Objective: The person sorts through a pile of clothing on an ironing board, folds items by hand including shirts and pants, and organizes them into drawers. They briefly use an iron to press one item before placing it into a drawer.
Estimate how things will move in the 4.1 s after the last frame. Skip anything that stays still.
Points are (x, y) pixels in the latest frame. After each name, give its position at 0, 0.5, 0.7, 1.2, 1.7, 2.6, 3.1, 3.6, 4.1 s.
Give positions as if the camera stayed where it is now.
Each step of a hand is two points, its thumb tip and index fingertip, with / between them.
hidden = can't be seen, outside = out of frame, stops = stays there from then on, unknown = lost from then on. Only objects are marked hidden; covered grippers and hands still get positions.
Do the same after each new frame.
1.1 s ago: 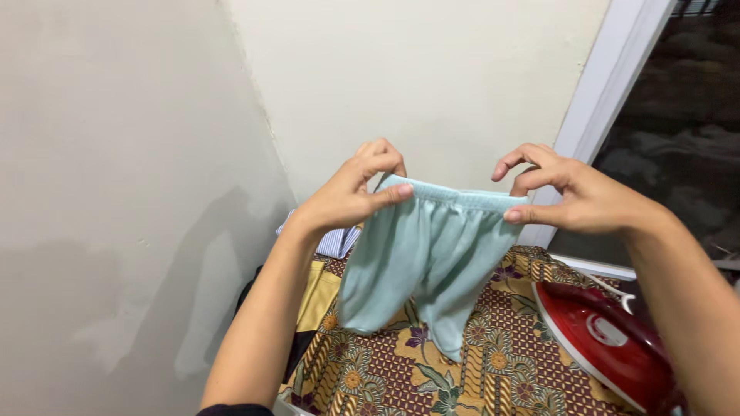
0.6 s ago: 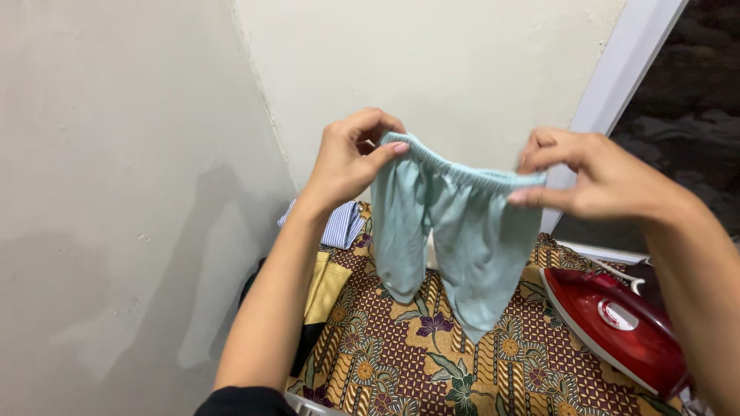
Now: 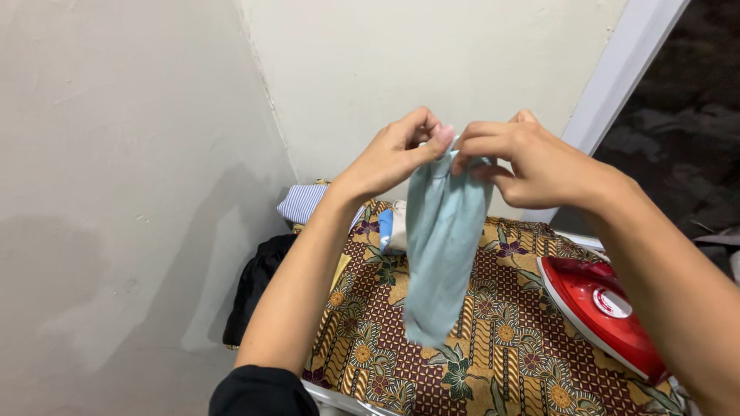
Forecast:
light blue baby pants: (444, 243) (443, 222) (439, 216) (423, 295) (422, 304) (394, 313) (408, 308) (429, 312) (452, 303)
left hand: (451, 147)/(439, 137) (470, 144)/(468, 123) (445, 121)/(438, 103) (320, 267)/(317, 255) (330, 313)/(342, 292) (344, 335)/(345, 294) (373, 320)/(369, 279) (423, 294)/(421, 258) (423, 291)/(412, 284)
right hand: (486, 181)/(461, 177) (459, 234)/(458, 170) (438, 293)/(435, 248) (497, 291)/(503, 278) (506, 292)/(499, 275) (409, 325)/(387, 304) (424, 342)/(389, 311) (436, 315)/(458, 303) (459, 284)/(468, 279)

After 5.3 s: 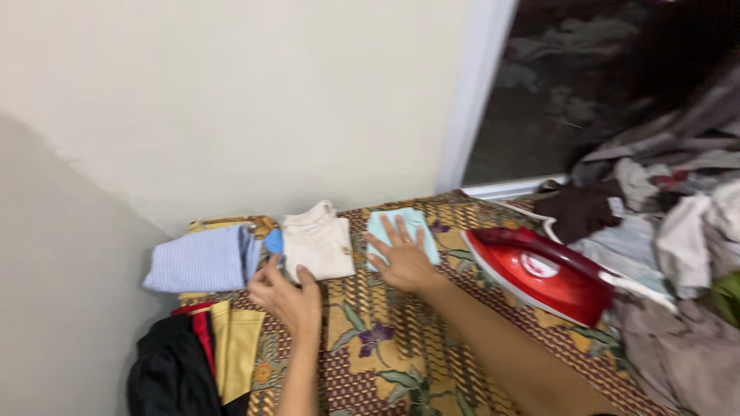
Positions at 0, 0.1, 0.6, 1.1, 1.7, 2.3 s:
red clothes iron: (540, 273) (540, 273) (546, 271) (539, 260) (543, 245) (596, 255)
left hand: (301, 270)/(277, 258) (312, 272)/(293, 259) (455, 254)/(451, 244) (456, 285)/(452, 277) (472, 294)/(472, 285) (540, 285)/(544, 281)
right hand: (370, 257)/(367, 233) (381, 263)/(374, 232) (568, 251)/(571, 231) (544, 268)/(542, 230) (527, 240)/(534, 192) outside

